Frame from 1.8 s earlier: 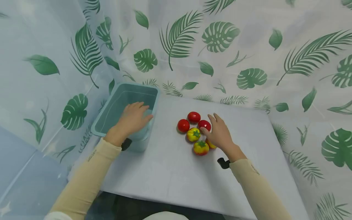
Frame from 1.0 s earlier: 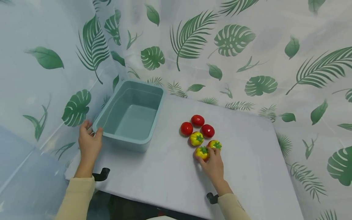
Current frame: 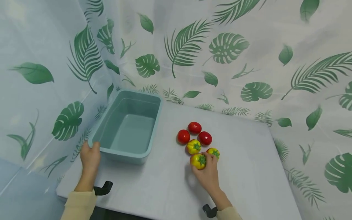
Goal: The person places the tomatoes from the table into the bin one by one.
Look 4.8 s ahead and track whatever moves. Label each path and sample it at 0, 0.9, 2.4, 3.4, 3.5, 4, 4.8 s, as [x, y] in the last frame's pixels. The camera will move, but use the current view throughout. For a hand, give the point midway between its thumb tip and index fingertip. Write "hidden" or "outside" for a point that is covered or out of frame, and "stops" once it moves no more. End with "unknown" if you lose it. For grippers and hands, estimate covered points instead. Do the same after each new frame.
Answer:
teal plastic bin: [127, 126] [135, 130] stops
red and yellow tomato: [198, 161] [157, 124] [140, 126] [126, 154] stops
left hand: [103, 140] [110, 140] [136, 160] stops
right hand: [202, 158] [168, 120] [152, 120] [190, 127] [200, 129] [217, 147] [215, 154]

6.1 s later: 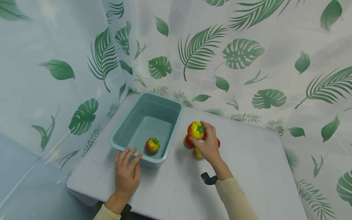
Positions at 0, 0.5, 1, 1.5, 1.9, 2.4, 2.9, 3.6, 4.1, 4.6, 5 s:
red and yellow tomato: [196, 131] [171, 127] [159, 128] [158, 122] [159, 139] stops
red and yellow tomato: [199, 153] [199, 153] [199, 153] [199, 153] [199, 153] [199, 153] [201, 150] [201, 149] [202, 150] [205, 144] [199, 128]
right hand: [201, 130] [175, 126] [163, 126] [163, 122] [165, 124] [188, 127] [206, 137] [206, 148] [206, 148] [209, 141] [204, 126]

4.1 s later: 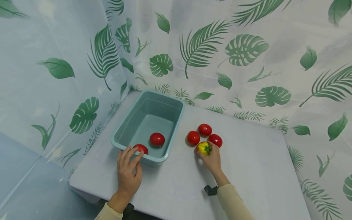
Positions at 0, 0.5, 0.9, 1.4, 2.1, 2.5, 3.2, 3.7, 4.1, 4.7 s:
red and yellow tomato: [203, 149] [207, 142] [201, 127] [181, 125] [161, 132] [159, 136] [158, 138] [156, 153] stops
right hand: [208, 146] [211, 140] [206, 124] [185, 122] [165, 131] [163, 135] [161, 138] [164, 136] [185, 124] [196, 131]

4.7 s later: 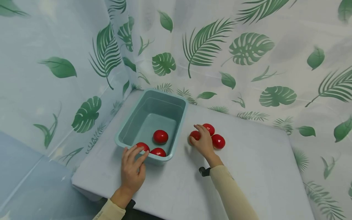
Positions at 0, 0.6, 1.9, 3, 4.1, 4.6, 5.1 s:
red and yellow tomato: [195, 136] [196, 141] [203, 144] [176, 120] [168, 123] stops
right hand: [198, 131] [201, 140] [206, 142] [182, 116] [159, 126] [177, 122] [202, 125]

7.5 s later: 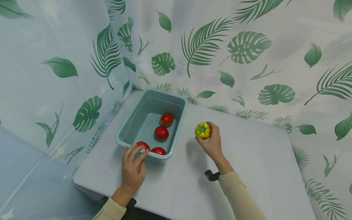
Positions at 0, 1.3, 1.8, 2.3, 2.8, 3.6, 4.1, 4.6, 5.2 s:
red and yellow tomato: [202, 131] [163, 125] [162, 126] [156, 141] stops
red and yellow tomato: [206, 128] [206, 128] [206, 128] [206, 128] [203, 128] [206, 129] [206, 131] [201, 127] [191, 115]
right hand: [207, 129] [167, 124] [167, 124] [182, 118] [206, 122] [213, 128] [212, 129] [207, 125] [197, 115]

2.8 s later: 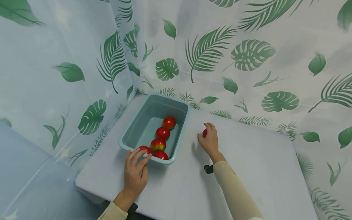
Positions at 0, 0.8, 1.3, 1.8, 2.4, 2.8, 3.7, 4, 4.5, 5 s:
red and yellow tomato: [206, 133] [209, 134] [208, 136] [204, 132] [194, 120] [183, 119] [174, 121] [169, 136] stops
right hand: [208, 127] [216, 133] [215, 134] [210, 130] [200, 119] [188, 118] [181, 120] [182, 122] [185, 124] [200, 128]

